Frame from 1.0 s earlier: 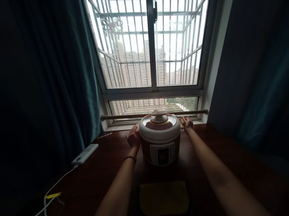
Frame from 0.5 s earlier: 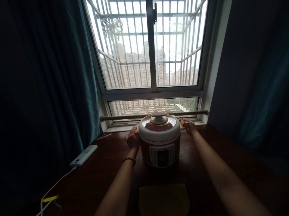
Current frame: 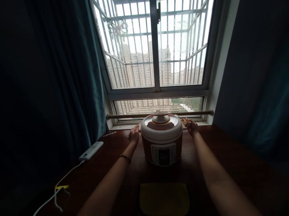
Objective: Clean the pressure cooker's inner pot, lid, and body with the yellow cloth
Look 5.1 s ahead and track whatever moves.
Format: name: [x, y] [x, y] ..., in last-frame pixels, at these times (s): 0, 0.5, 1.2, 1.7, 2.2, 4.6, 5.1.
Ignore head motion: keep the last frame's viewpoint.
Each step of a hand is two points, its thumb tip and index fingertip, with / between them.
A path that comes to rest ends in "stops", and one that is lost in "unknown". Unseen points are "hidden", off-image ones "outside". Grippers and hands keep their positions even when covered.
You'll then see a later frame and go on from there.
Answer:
white and steel cooker lid: [161, 125] [163, 125] [162, 125] [162, 126] [162, 126] [110, 177] [112, 171]
right hand: [187, 119]/[186, 119] [187, 119]/[186, 119] [187, 119]/[186, 119] [188, 118]/[187, 119] [188, 118]/[186, 118] outside/[95, 208] [95, 207]/[97, 190]

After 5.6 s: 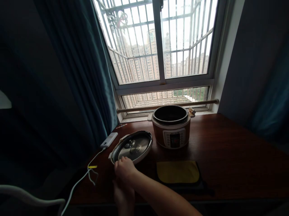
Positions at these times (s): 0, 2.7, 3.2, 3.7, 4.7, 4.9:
dark inner pot: [171, 114] [170, 111] [169, 107] [183, 104] [185, 165] [184, 162]
yellow cloth: [178, 172] [191, 110] [186, 104] [191, 117] [207, 155] [204, 154]
right hand: [117, 173]/[118, 168] [182, 109]/[184, 107] [183, 102]/[185, 102] unknown

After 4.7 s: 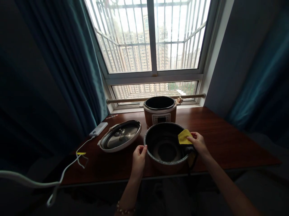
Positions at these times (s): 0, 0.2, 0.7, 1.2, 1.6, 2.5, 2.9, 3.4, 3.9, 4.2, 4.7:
dark inner pot: [167, 146] [166, 144] [165, 140] [163, 138] [165, 144] stops
yellow cloth: [186, 139] [185, 138] [184, 135] [180, 132] [182, 137] [182, 137] [187, 144] [187, 147] [178, 136] [165, 127] [173, 130]
left hand: [148, 145]/[147, 149] [147, 143]/[147, 147] [147, 139]/[147, 143] [146, 135]/[146, 139] [146, 143]/[147, 147] [160, 162]/[165, 154] [160, 162]/[164, 154] [159, 162]/[164, 154] [159, 162]/[163, 157] stops
right hand: [187, 137]/[189, 134] [186, 136]/[188, 134] [185, 133]/[187, 131] [182, 129]/[184, 128] [183, 134]/[186, 132] [187, 142]/[182, 142] [173, 149]/[177, 157] [169, 157]/[174, 164] [181, 144]/[183, 142] [167, 128]/[167, 132] [176, 135]/[179, 135]

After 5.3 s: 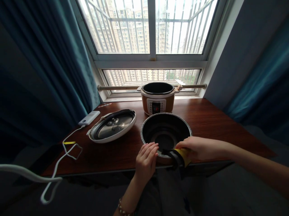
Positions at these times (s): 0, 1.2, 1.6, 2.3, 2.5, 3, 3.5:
yellow cloth: [182, 157] [151, 158] [152, 127] [149, 134] [148, 135] [174, 152] [150, 144]
left hand: [155, 154]/[160, 148] [156, 149]/[156, 153] [150, 126]/[155, 128] unknown
right hand: [187, 157]/[178, 153] [190, 133]/[188, 126] [190, 133]/[188, 126] [190, 133]/[188, 126] [190, 133]/[189, 126] [190, 133]/[188, 126] [178, 129]/[175, 126]

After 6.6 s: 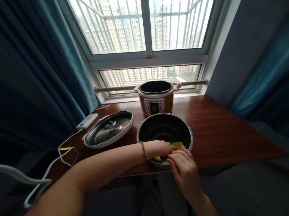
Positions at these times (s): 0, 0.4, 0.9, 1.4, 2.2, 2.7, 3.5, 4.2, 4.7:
yellow cloth: [175, 147] [166, 145] [159, 145] [150, 145] [167, 150] [166, 160] [162, 126] [171, 140] [155, 146]
left hand: [173, 155]/[178, 154] [162, 150]/[170, 139] unknown
right hand: [171, 160]/[168, 159] [172, 159]/[168, 162] [171, 159]/[168, 162] [171, 159]/[168, 162] [171, 139]/[165, 139] [149, 153]/[159, 162] [168, 126]/[167, 131] [172, 154]/[175, 149] [157, 136]/[155, 137]

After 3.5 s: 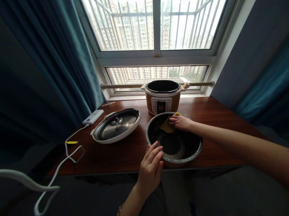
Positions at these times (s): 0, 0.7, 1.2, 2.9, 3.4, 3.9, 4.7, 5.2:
yellow cloth: [169, 125] [179, 139] [164, 144] hidden [159, 122] [157, 141] [160, 160] hidden
right hand: [175, 125]/[174, 129] [179, 153]/[182, 148] [167, 134]/[164, 135] [178, 155]/[174, 158] [178, 155]/[176, 160] [179, 155]/[175, 153] [165, 164]/[168, 163] unknown

